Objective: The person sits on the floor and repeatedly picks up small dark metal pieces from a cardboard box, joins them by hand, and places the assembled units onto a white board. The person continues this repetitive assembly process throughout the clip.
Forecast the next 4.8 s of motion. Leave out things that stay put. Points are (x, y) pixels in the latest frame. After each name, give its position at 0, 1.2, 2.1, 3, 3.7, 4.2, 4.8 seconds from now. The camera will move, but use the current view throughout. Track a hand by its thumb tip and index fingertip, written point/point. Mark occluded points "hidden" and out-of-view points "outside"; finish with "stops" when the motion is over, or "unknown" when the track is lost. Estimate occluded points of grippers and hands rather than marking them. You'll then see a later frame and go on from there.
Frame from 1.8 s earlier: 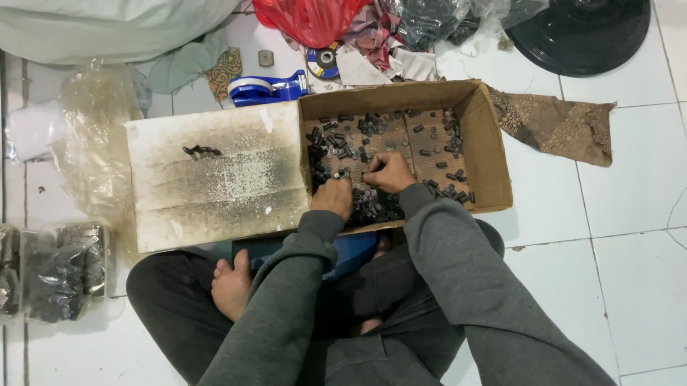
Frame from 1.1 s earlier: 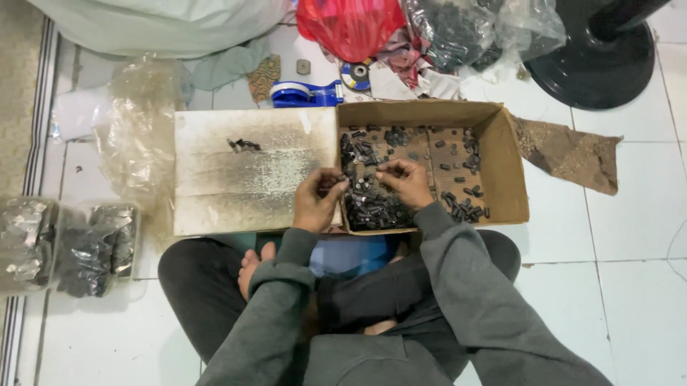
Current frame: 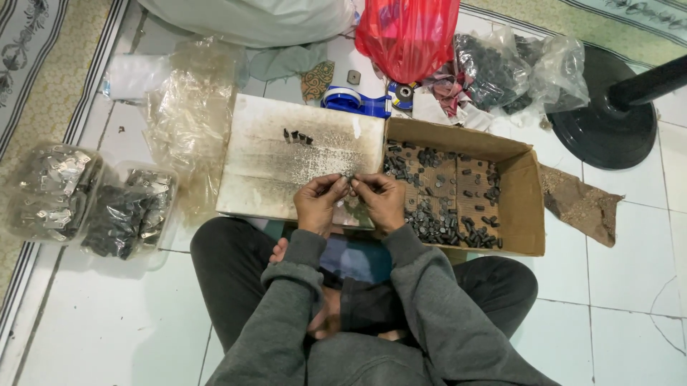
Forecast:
small dark metal piece: (352, 180) (357, 187) (341, 171) (315, 142) stops
left hand: (345, 180)/(339, 175) (355, 185)/(348, 180) (339, 172)/(330, 169) (326, 172)/(315, 160) (358, 184)/(356, 182) (409, 216)/(406, 221) (396, 211)/(394, 205)
right hand: (354, 180)/(355, 175) (362, 185)/(362, 188) (343, 170)/(345, 168) (326, 148)/(329, 121) (390, 151)/(392, 140) (420, 203)/(415, 198) (412, 214)/(412, 213)

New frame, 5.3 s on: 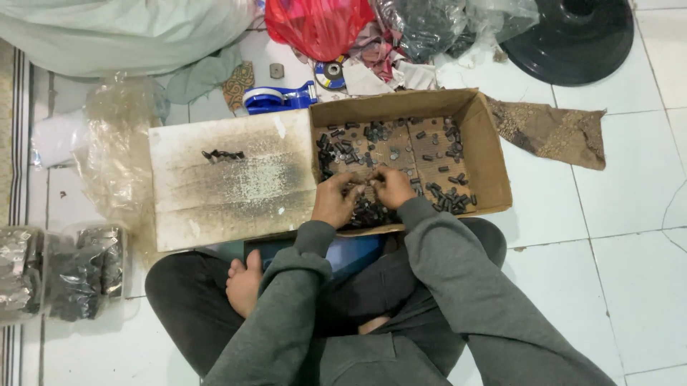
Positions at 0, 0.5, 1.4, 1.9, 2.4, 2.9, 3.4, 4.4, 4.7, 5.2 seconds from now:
small dark metal piece: (367, 182) (342, 165) (255, 172) (264, 177) (265, 175) (258, 173) (224, 170) (214, 167) (211, 163) (210, 160)
left hand: (359, 183)/(359, 179) (293, 172)/(290, 169) (254, 176)/(249, 173) (262, 178)/(256, 174) (258, 178)/(253, 174) (255, 173)/(250, 171) (217, 179)/(210, 173) (212, 171)/(194, 160) (207, 174)/(189, 164) (286, 189)/(286, 181)
right hand: (373, 178)/(371, 177) (343, 169)/(347, 163) (257, 173)/(255, 165) (269, 177)/(264, 171) (268, 172)/(271, 169) (259, 171)/(263, 169) (232, 174)/(228, 166) (223, 174)/(218, 155) (225, 177)/(220, 161) (354, 137)/(353, 131)

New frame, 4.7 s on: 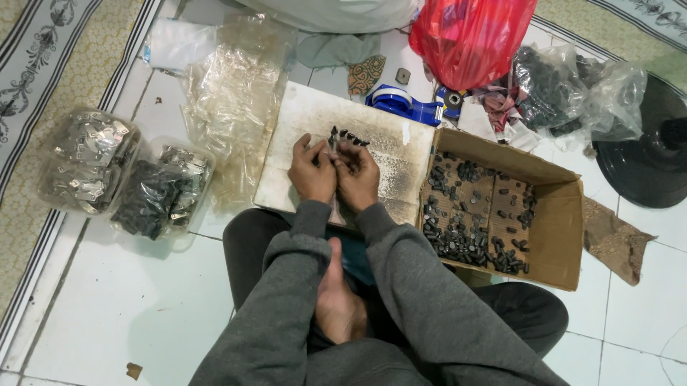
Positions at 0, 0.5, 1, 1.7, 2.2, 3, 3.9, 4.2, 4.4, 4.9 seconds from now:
small dark metal piece: hidden hidden hidden (449, 207) (453, 212) (432, 189) (413, 187) (410, 193) stops
left hand: (322, 152)/(310, 136) (395, 199)/(399, 192) (435, 220)/(436, 212) (438, 218)/(437, 208) (447, 196)/(447, 191) (403, 190)/(406, 182) (404, 189)/(400, 182) stops
right hand: (338, 163)/(342, 146) (467, 177)/(469, 171) (446, 216)/(442, 208) (445, 212)/(446, 206) (453, 210)/(456, 209) (431, 197)/(432, 189) (421, 189)/(424, 184) (414, 196)/(416, 189) (416, 196)/(414, 191) (419, 197)/(415, 193)

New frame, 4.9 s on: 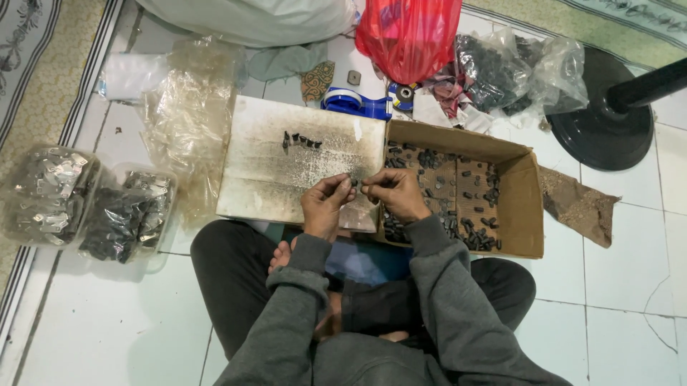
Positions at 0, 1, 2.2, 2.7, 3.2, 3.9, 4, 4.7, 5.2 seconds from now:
small dark metal piece: (357, 183) (357, 187) (355, 186) (353, 188) (330, 176) (307, 158) (307, 156) (301, 146) (303, 148)
left hand: (349, 182)/(346, 176) (352, 187)/(349, 179) (347, 188)/(344, 181) (346, 191)/(339, 185) (326, 179)/(312, 174) (299, 173)/(297, 169) (300, 171)/(298, 166) (298, 164)/(294, 163) (313, 176)/(306, 177)
right hand: (366, 186)/(362, 183) (360, 192)/(365, 183) (360, 184)/(357, 189) (360, 185)/(358, 188) (331, 177)/(331, 176) (310, 167)/(311, 151) (309, 165)/(309, 152) (307, 168)/(302, 166) (320, 172)/(322, 173)

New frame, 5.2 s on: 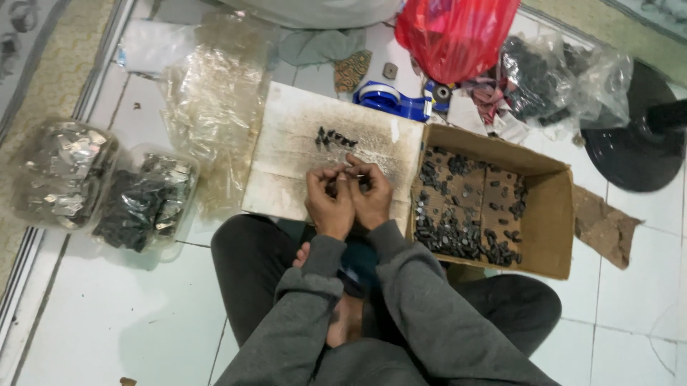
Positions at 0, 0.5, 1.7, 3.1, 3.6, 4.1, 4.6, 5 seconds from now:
small dark metal piece: hidden hidden (455, 192) (388, 192) (380, 191) (379, 194) (350, 176) (328, 157)
left hand: (341, 178)/(333, 178) (432, 239)/(433, 241) (447, 210)/(441, 198) (381, 197)/(378, 189) (372, 193)/(372, 185) (375, 195)/(374, 187) (345, 181)/(340, 173) (321, 171)/(306, 154)
right hand: (349, 174)/(351, 175) (443, 209)/(442, 204) (454, 194)/(454, 190) (398, 194)/(397, 188) (385, 196)/(385, 183) (379, 195)/(380, 187) (351, 177)/(355, 170) (334, 172)/(342, 172)

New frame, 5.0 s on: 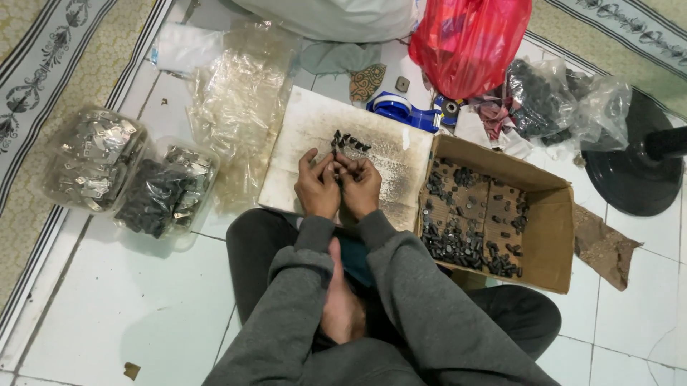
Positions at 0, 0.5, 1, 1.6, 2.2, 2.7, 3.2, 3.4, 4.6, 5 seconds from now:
small dark metal piece: hidden hidden hidden hidden (455, 205) (452, 206) (452, 206) (450, 207) (410, 196) (412, 201)
left hand: (326, 167)/(313, 151) (325, 161)/(314, 146) (329, 173)/(317, 160) (431, 237)/(437, 230) (422, 233)/(417, 224) (428, 228)/(426, 224) (432, 209)/(426, 205) (425, 205)/(426, 199) (405, 197)/(398, 191) (411, 201)/(402, 193)
right hand: (339, 169)/(346, 170) (334, 165)/(345, 169) (346, 176)/(359, 177) (448, 221)/(450, 219) (454, 211)/(454, 206) (453, 207)/(453, 205) (452, 209)/(455, 206) (452, 209)/(454, 206) (417, 195)/(420, 191) (418, 199)/(414, 196)

